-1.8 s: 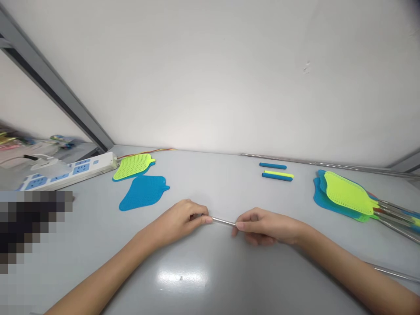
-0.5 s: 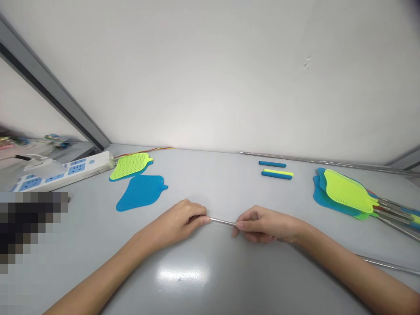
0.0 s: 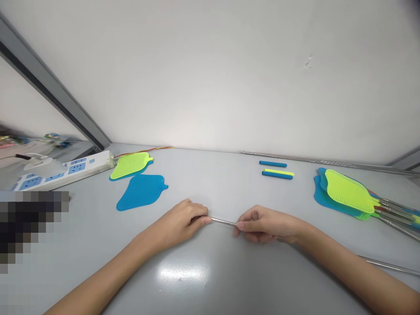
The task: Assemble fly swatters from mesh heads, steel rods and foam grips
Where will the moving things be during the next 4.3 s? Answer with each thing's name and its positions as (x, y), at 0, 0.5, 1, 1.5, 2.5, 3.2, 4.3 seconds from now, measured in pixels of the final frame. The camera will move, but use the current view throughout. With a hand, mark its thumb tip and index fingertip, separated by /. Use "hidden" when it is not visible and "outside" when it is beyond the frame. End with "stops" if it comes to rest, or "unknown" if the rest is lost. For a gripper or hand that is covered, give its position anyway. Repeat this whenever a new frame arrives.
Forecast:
left hand: (213, 218)/(199, 231) (214, 220)/(201, 232) (213, 219)/(201, 232) (214, 219)/(203, 232) (217, 223)/(204, 234) (221, 225)/(208, 235) (221, 224)/(205, 235)

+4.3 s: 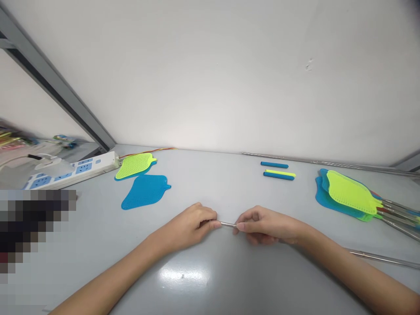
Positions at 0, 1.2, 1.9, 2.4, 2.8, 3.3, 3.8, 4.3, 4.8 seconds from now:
left hand: (223, 223)/(206, 234) (213, 213)/(198, 224) (214, 216)/(199, 226) (218, 223)/(206, 237) (226, 230)/(213, 243) (223, 225)/(215, 240) (222, 225)/(223, 235) (213, 217)/(209, 227) (215, 219)/(209, 225)
right hand: (240, 227)/(237, 237) (241, 226)/(241, 241) (241, 225)/(241, 240) (241, 233)/(241, 246) (241, 237)/(241, 247) (238, 233)/(241, 244) (238, 231)/(237, 243) (239, 227)/(237, 240) (238, 226)/(237, 240)

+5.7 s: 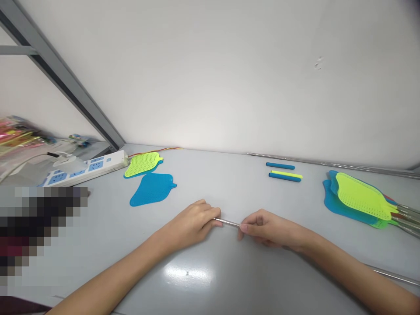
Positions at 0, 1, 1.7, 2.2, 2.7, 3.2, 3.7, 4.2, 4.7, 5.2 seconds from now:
thin steel rod: (234, 224) (234, 221) (233, 216) (234, 218) (235, 221) (235, 223) (235, 223) (236, 224) (238, 226) (240, 228)
left hand: (223, 222)/(215, 228) (219, 213)/(217, 222) (203, 198)/(201, 208) (213, 209)/(210, 217) (220, 220)/(213, 224) (219, 218)/(209, 227) (219, 219)/(208, 226) (219, 219)/(209, 226) (220, 223)/(211, 229) (218, 226)/(214, 233)
right hand: (243, 229)/(243, 243) (242, 225)/(241, 239) (244, 221)/(245, 238) (244, 225)/(247, 239) (242, 227)/(247, 241) (244, 227)/(246, 243) (244, 229)/(245, 242) (244, 227)/(246, 241) (246, 231)/(250, 244) (248, 232)/(257, 244)

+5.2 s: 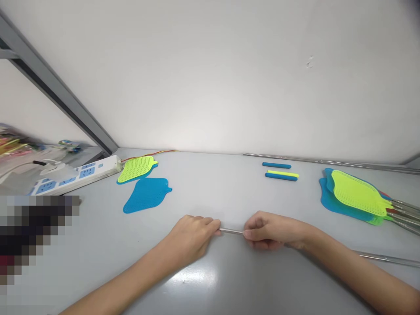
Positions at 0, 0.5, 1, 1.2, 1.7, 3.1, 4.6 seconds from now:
left hand: (215, 230)/(211, 237) (220, 234)/(215, 240) (228, 235)/(214, 239) (225, 229)/(212, 239) (219, 224)/(206, 232) (220, 224)/(207, 232) (224, 227)/(211, 235)
right hand: (245, 236)/(255, 247) (244, 238)/(255, 249) (243, 236)/(250, 249) (242, 234)/(248, 250) (243, 227)/(249, 247) (244, 231)/(256, 246) (244, 234)/(257, 248)

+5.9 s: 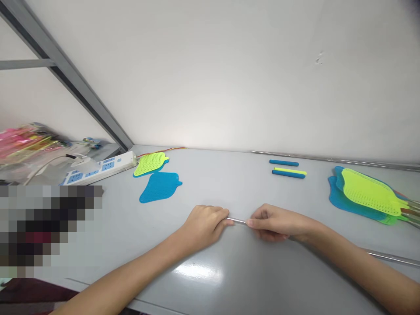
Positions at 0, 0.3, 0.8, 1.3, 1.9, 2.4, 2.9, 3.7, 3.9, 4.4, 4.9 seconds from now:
left hand: (233, 220)/(220, 227) (232, 219)/(220, 227) (232, 217)/(217, 225) (230, 218)/(215, 223) (222, 211)/(211, 216) (219, 209)/(207, 214) (216, 207)/(203, 212) (215, 207)/(205, 214) (215, 208)/(206, 215) (220, 211)/(209, 218) (221, 213)/(210, 219)
right hand: (249, 226)/(262, 239) (249, 225)/(261, 238) (248, 222)/(258, 238) (248, 221)/(255, 237) (247, 217)/(253, 234) (250, 218)/(256, 236) (249, 216)/(250, 234) (251, 217)/(256, 234) (251, 217)/(257, 235) stops

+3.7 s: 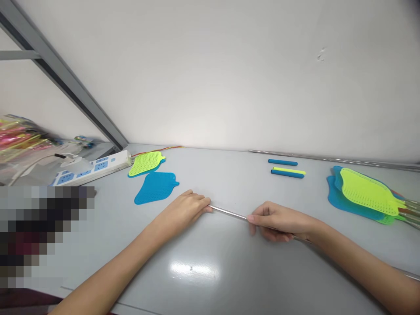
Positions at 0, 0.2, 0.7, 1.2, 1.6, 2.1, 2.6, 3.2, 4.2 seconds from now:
left hand: (213, 208)/(203, 216) (214, 209)/(204, 217) (218, 213)/(207, 220) (220, 214)/(208, 220) (220, 215)/(209, 221) (221, 213)/(208, 220) (218, 210)/(208, 212) (219, 212)/(204, 214) (231, 224)/(216, 226)

